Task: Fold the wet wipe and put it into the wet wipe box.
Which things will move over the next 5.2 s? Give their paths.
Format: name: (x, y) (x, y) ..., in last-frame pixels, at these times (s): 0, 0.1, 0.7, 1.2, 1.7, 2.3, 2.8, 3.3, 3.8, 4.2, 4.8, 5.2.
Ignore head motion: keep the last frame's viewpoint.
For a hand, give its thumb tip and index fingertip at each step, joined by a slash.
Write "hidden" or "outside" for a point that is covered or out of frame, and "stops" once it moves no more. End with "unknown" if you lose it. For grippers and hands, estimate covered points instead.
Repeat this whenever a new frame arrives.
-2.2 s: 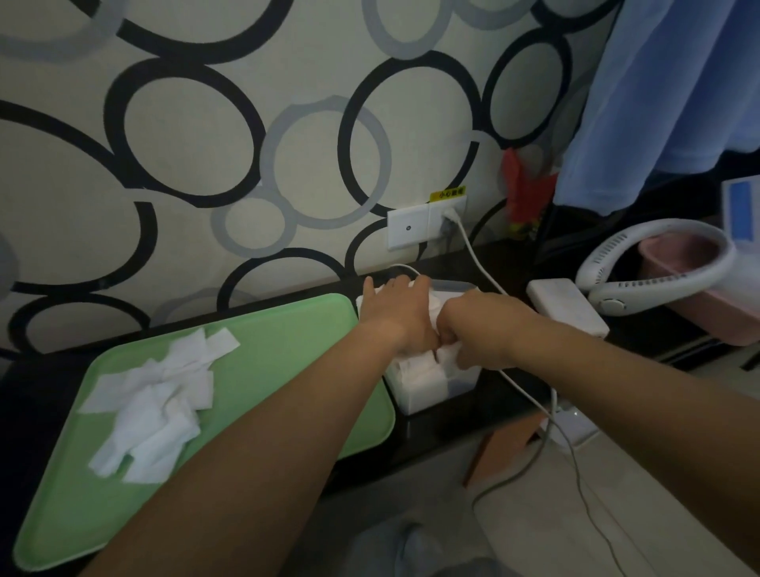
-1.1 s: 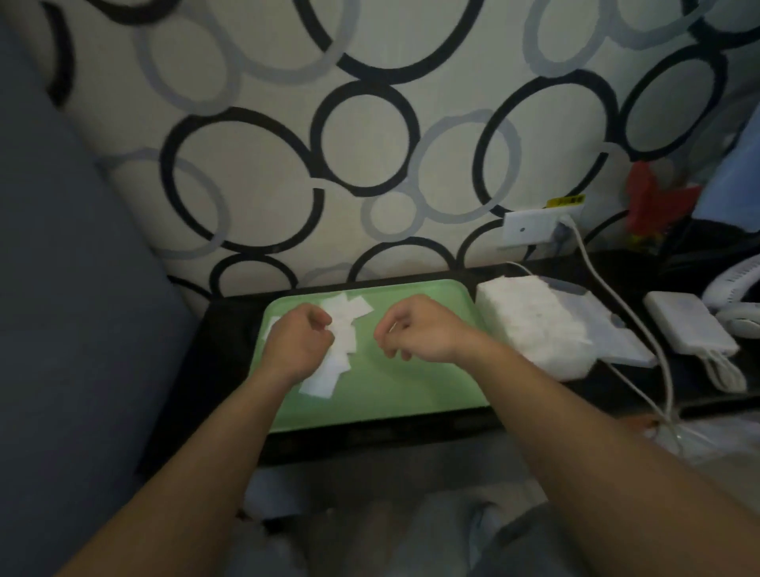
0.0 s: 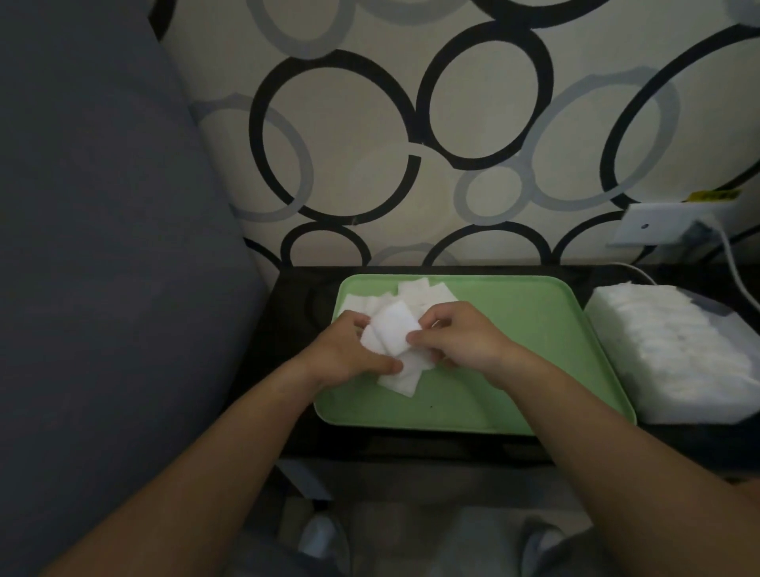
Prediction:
stack of white wet wipes: (393, 330) (394, 326) (405, 329) (400, 333) (409, 311) (421, 313) (433, 320) (431, 326) (430, 330) (427, 322) (427, 325) (447, 322)
left hand: (401, 367)/(374, 323) (402, 354)/(379, 317) (400, 335)/(398, 320) (393, 331)/(388, 311) (410, 313)/(407, 303) (412, 321)/(422, 306) (424, 330)/(422, 313) (424, 331)/(420, 314) (429, 331)/(425, 309) (406, 340)/(411, 311) (430, 321)/(420, 306) (450, 317)/(424, 295)
right hand: (406, 338)/(416, 340) (408, 337)/(415, 337) (413, 318)/(417, 297) (454, 284)/(449, 283) (420, 311)/(432, 303) (424, 320)/(440, 309) (439, 293)/(432, 289) (437, 317)/(436, 309) (430, 324)/(440, 310) (441, 307)/(442, 305) (440, 320)/(434, 310) (455, 292)/(442, 300)

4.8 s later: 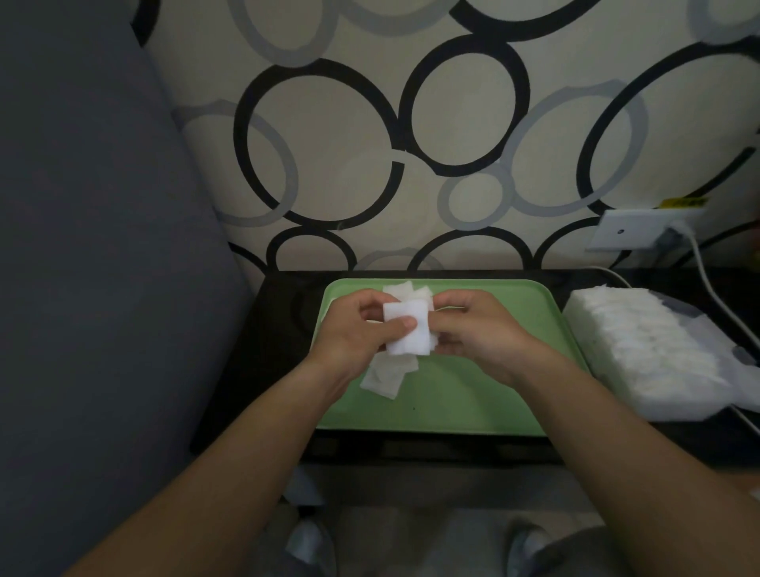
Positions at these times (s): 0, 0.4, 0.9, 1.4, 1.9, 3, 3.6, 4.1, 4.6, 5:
stack of white wet wipes: (408, 327) (427, 324) (554, 338) (757, 330) outside (686, 374) hidden hidden hidden hidden
left hand: (411, 323)/(401, 309) (431, 320)/(406, 298) (544, 339)/(531, 310) (707, 365)/(688, 313) (694, 397)/(680, 286) (677, 368)/(666, 294) (622, 316)/(595, 273) (370, 343)/(377, 324) (386, 356)/(368, 347) (405, 365)/(393, 304)
right hand: (421, 323)/(416, 312) (435, 294)/(423, 303) (553, 349)/(543, 324) (759, 340)/(759, 327) outside/(754, 342) (694, 384)/(689, 362) (704, 355)/(684, 351) (479, 340)/(471, 352) (388, 350)/(407, 351) (398, 346)/(396, 346)

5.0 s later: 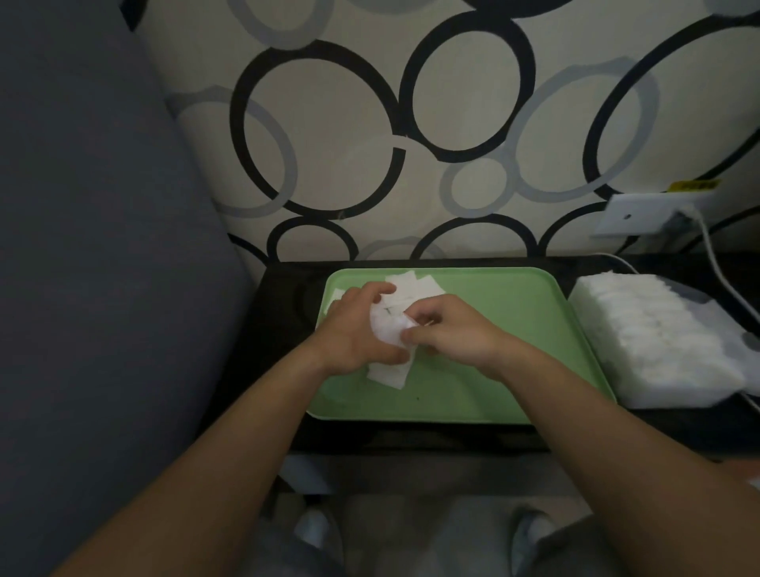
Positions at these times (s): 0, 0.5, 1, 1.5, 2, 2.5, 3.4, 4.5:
stack of white wet wipes: (391, 327) (408, 313) (404, 304) (412, 301) (417, 307) (407, 330) (339, 308) (405, 319)
left hand: (408, 355)/(396, 294) (392, 313)/(385, 302) (369, 288)/(365, 286) (413, 306)/(407, 297) (420, 308)/(405, 300) (410, 325)/(407, 306) (337, 292)/(337, 287) (387, 313)/(393, 317)
right hand: (402, 336)/(399, 337) (423, 308)/(421, 297) (431, 309)/(431, 300) (422, 312)/(420, 300) (429, 295)/(418, 299) (415, 332)/(410, 320) (390, 321)/(388, 324) (428, 302)/(421, 287)

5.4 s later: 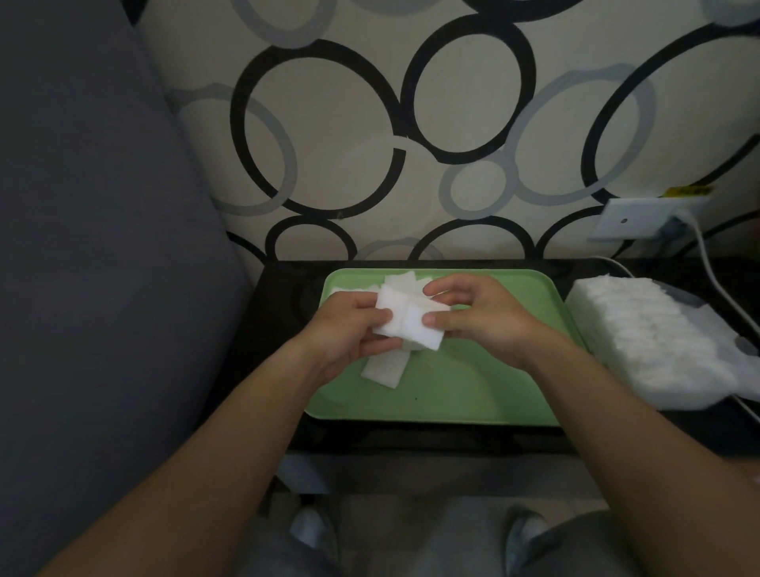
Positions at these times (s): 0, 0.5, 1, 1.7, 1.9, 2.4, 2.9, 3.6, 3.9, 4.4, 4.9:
stack of white wet wipes: (407, 318) (414, 317) (410, 320) (353, 305) (351, 304) (407, 326) (417, 326) (358, 299) (361, 300) (382, 303) (426, 313)
white wet wipe: (385, 368) (385, 368) (385, 368) (373, 376) (393, 357) (416, 336) hidden hidden hidden hidden hidden
white wet wipes: hidden hidden hidden (380, 325) (380, 325) hidden hidden (402, 332) (401, 331) (429, 302) (434, 316)
left hand: (392, 316)/(402, 306) (410, 315)/(420, 304) (413, 312)/(420, 310) (347, 306)/(356, 295) (345, 305)/(354, 294) (410, 329)/(412, 319) (413, 328)/(422, 314) (358, 297)/(356, 286) (359, 301)/(358, 289) (384, 300)/(380, 293) (412, 307)/(413, 297)
right hand: (424, 323)/(424, 296) (418, 316)/(423, 292) (409, 315)/(428, 297) (375, 374)/(377, 367) (384, 343)/(386, 348) (424, 332)/(414, 301) (421, 322)/(427, 294) (403, 343)/(417, 313) (408, 345)/(417, 329) (428, 312)/(415, 299) (440, 317)/(434, 321)

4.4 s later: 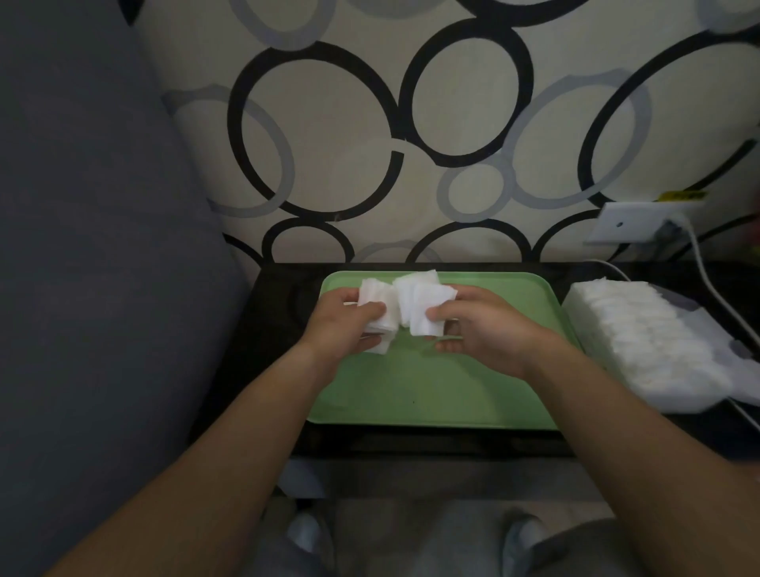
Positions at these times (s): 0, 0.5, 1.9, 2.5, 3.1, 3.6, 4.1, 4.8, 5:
stack of white wet wipes: (380, 306) (424, 317) (431, 299) (442, 300) (574, 335) outside (750, 347) (692, 373) (694, 372)
left hand: (382, 303)/(378, 296) (410, 310)/(411, 300) (424, 307)/(423, 292) (427, 287)/(443, 288) (546, 346)/(539, 322) (710, 378)/(693, 298) (692, 382)/(670, 300) (669, 352)/(666, 294) (674, 358)/(667, 294)
right hand: (427, 316)/(413, 302) (438, 320)/(432, 324) (432, 306)/(428, 299) (439, 295)/(458, 304) (575, 332)/(571, 327) outside outside/(752, 338) (703, 376)/(679, 356) (727, 380)/(688, 378)

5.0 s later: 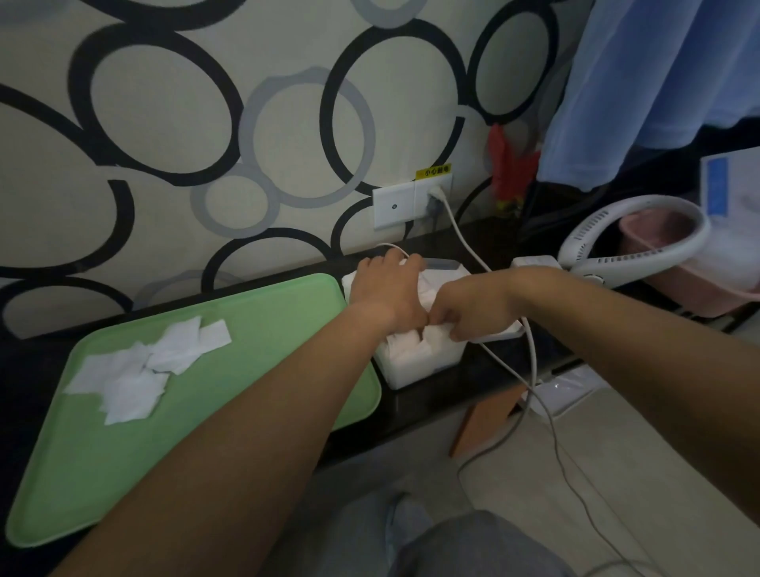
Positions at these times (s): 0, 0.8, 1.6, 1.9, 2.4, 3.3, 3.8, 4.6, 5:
small stack of white wet wipes: (97, 372) (97, 372) (97, 372) (97, 372) (147, 366) (121, 351) (133, 354) (77, 367) (90, 374)
left hand: (434, 321)/(421, 264) (424, 301)/(418, 274) (149, 356)/(153, 339) (82, 396)/(113, 354) (146, 383)/(149, 338) (122, 355)/(120, 337) (146, 349)/(156, 331) (86, 352)/(93, 353) (109, 362)/(97, 351)
right hand: (456, 332)/(437, 337) (435, 330)/(434, 327) (238, 335)/(233, 348) (222, 338)/(200, 341) (184, 340)/(184, 302) (157, 347)/(151, 334) (158, 354)/(162, 340) (204, 336)/(214, 315) (205, 343)/(217, 332)

